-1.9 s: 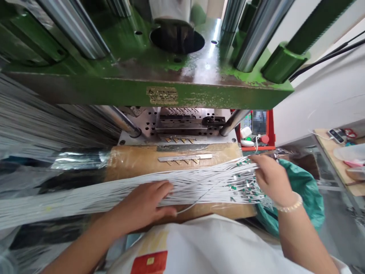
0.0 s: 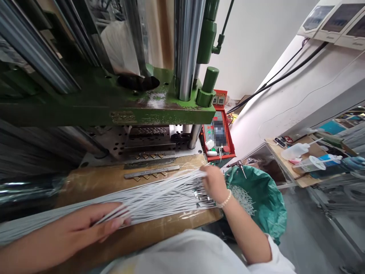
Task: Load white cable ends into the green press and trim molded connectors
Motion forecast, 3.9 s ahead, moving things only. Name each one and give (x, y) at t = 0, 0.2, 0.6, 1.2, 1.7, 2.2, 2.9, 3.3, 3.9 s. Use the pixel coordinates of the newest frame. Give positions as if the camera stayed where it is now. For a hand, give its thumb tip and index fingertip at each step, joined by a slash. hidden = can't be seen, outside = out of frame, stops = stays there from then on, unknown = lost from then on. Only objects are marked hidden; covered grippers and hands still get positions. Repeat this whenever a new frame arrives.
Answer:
small bunch of four white cables: (160, 192) (184, 198) (189, 210) (149, 196) (141, 214) (144, 216) (147, 218) (145, 211) (143, 216)
metal connector holder bar: (152, 172) (152, 172) (152, 172) (152, 172) (153, 173) (158, 165) (157, 166) stops
right hand: (216, 168)/(208, 165) (223, 159)/(218, 156) (201, 182)/(197, 152) (209, 138)/(207, 142) (172, 180)/(169, 176) (163, 173)/(160, 177) (164, 177)/(157, 174) stops

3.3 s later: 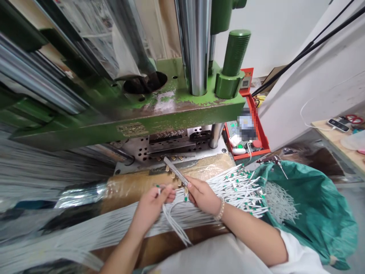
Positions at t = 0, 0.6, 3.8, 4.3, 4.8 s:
small bunch of four white cables: (172, 221) (171, 227) hidden hidden (162, 221)
metal connector holder bar: (179, 174) (178, 175) hidden hidden (172, 181)
left hand: (175, 187)/(173, 194) (183, 190)/(176, 201) unknown

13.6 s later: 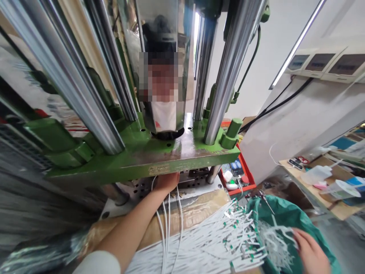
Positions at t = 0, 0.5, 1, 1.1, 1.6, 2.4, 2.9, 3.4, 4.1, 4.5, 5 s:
large bundle of white cables: (163, 257) (163, 257) (163, 257) (163, 257) (163, 257) outside outside outside (147, 271) (140, 266) (147, 268)
small bunch of four white cables: (170, 221) (170, 233) stops
white plastic molding runner: (279, 231) (302, 267) (302, 267) (302, 267) (302, 267) (302, 267) (302, 267) hidden hidden hidden hidden
right hand: (290, 224)/(286, 220) outside/(228, 266) outside/(233, 270) outside/(235, 270) outside/(240, 268) (201, 249)/(197, 225) outside/(156, 245) (227, 226)/(215, 219) (246, 215)/(232, 213) (230, 222)/(232, 223) outside/(206, 216)

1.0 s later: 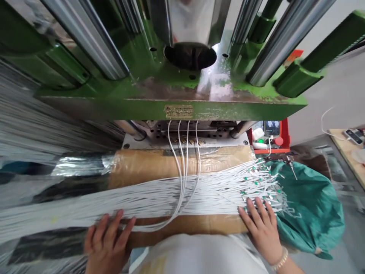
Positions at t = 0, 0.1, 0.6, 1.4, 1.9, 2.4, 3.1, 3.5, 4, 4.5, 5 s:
large bundle of white cables: (168, 198) (168, 198) (168, 198) (169, 205) (167, 208) (170, 211) (156, 233) (163, 212) (180, 199) (181, 190) (166, 195)
left hand: (126, 233)/(133, 222) (123, 235)/(129, 226) (136, 258)/(143, 229) (177, 197)/(179, 187) (166, 191)/(171, 197) (174, 188)/(173, 192) unknown
right hand: (248, 219)/(238, 208) (250, 220)/(241, 210) (244, 242)/(254, 217) (214, 193)/(213, 173) (175, 206)/(172, 183) (252, 186)/(238, 175) (287, 184)/(266, 177) (250, 179)/(252, 181) (232, 219)/(223, 168) (257, 194)/(254, 165) (222, 204)/(219, 166)

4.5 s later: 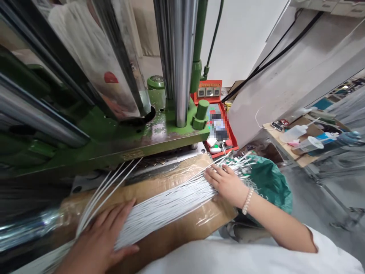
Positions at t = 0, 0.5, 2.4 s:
large bundle of white cables: (148, 215) (140, 223) (143, 220)
left hand: (130, 242)/(131, 204) (124, 222)/(123, 211) (126, 217)/(129, 213)
right hand: (212, 195)/(204, 175) (187, 214)/(182, 184) (217, 171)/(204, 164)

